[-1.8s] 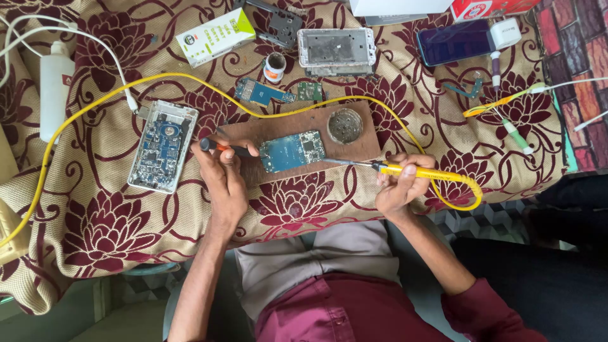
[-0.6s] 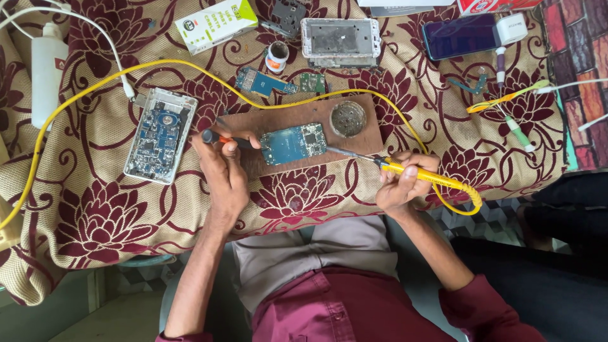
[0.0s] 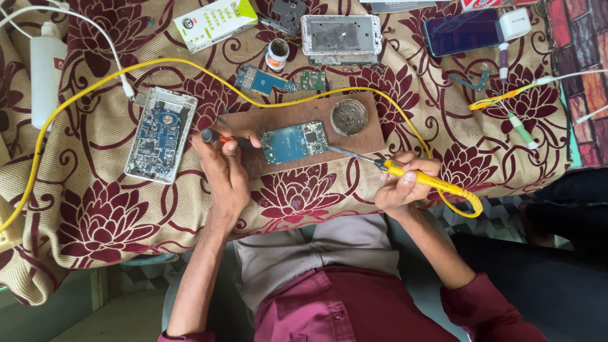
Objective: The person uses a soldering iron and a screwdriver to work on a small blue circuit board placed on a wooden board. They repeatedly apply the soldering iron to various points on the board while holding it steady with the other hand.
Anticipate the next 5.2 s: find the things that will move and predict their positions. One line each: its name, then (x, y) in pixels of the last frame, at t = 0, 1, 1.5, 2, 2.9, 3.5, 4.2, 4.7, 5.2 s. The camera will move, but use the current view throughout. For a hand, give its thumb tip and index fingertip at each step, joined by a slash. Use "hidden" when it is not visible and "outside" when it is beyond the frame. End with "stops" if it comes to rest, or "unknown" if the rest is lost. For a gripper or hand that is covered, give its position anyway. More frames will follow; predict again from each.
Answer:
yellow soldering iron: (394, 169) (393, 159) (383, 165) (383, 159) (383, 151) (389, 147) (383, 151) (389, 147) (396, 155)
right hand: (409, 171)/(407, 164) (412, 159)/(407, 155) (394, 166)/(395, 158) (398, 159)/(395, 154) (401, 144)/(392, 145) (412, 139)/(399, 140) (400, 145)/(390, 145) (410, 139)/(397, 140) (419, 147)/(409, 148)

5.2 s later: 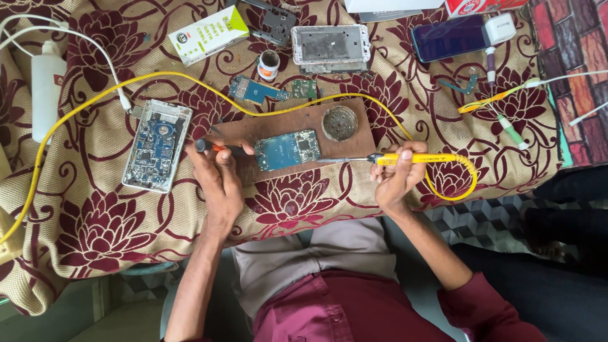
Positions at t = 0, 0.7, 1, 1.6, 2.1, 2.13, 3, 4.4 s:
right hand: (408, 152)/(399, 153) (404, 156)/(397, 158) (401, 156)/(391, 157) (415, 160)/(407, 160) (409, 156)/(400, 157) (409, 157)/(400, 157) (408, 160)/(401, 160) (401, 163)/(396, 160)

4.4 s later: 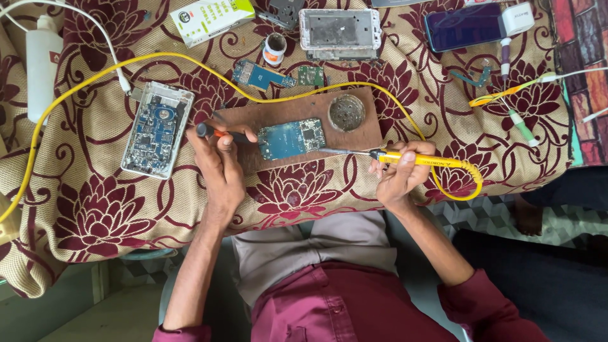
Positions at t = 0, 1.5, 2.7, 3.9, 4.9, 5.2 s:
yellow soldering iron: (389, 157) (391, 159) (374, 170) (385, 148) (377, 150) (377, 150)
right hand: (407, 154)/(401, 151) (411, 158)/(404, 154) (386, 173)/(389, 164) (396, 145)/(397, 144) (387, 146)/(391, 146) (387, 145)/(390, 145)

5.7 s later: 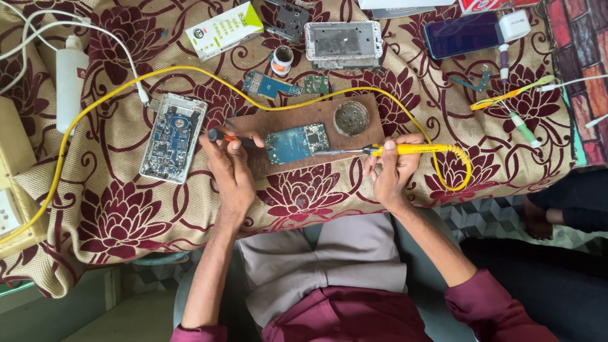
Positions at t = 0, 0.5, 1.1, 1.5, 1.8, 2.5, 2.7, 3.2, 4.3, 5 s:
left hand: (231, 139)/(232, 137) (232, 140)/(234, 138) (233, 138)/(234, 136) (233, 140)/(234, 138) (233, 140)/(234, 138) (234, 140)/(236, 137) (234, 145)/(238, 143) (270, 175)/(272, 169) (233, 133)/(239, 132) (234, 134)/(242, 134)

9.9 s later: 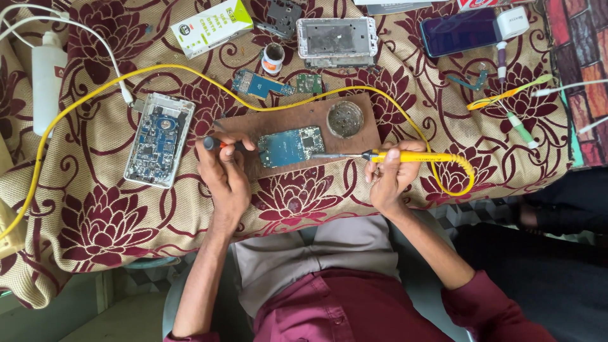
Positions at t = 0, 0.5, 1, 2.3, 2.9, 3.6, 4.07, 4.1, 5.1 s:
yellow soldering iron: (380, 156) (377, 165) (370, 151) (368, 140) (397, 143) (386, 165) (382, 159) (382, 160) (387, 169)
orange and black screwdriver: (224, 145) (226, 147) (228, 147) (230, 151) (236, 163) (221, 163) (221, 163) (221, 163) (221, 156)
left hand: (224, 142)/(230, 143) (227, 144)/(232, 143) (230, 146)/(235, 145) (227, 150)/(233, 153) (234, 163)/(238, 161) (225, 154)/(218, 163) (226, 154)/(217, 163) (226, 155)/(218, 162) (227, 150)/(220, 154)
right hand: (392, 152)/(393, 153) (381, 159)/(390, 160) (364, 136)/(380, 157) (368, 126)/(374, 137) (408, 126)/(404, 137) (398, 160)/(395, 161) (392, 158)/(392, 159) (391, 157)/(392, 158) (399, 165)/(401, 166)

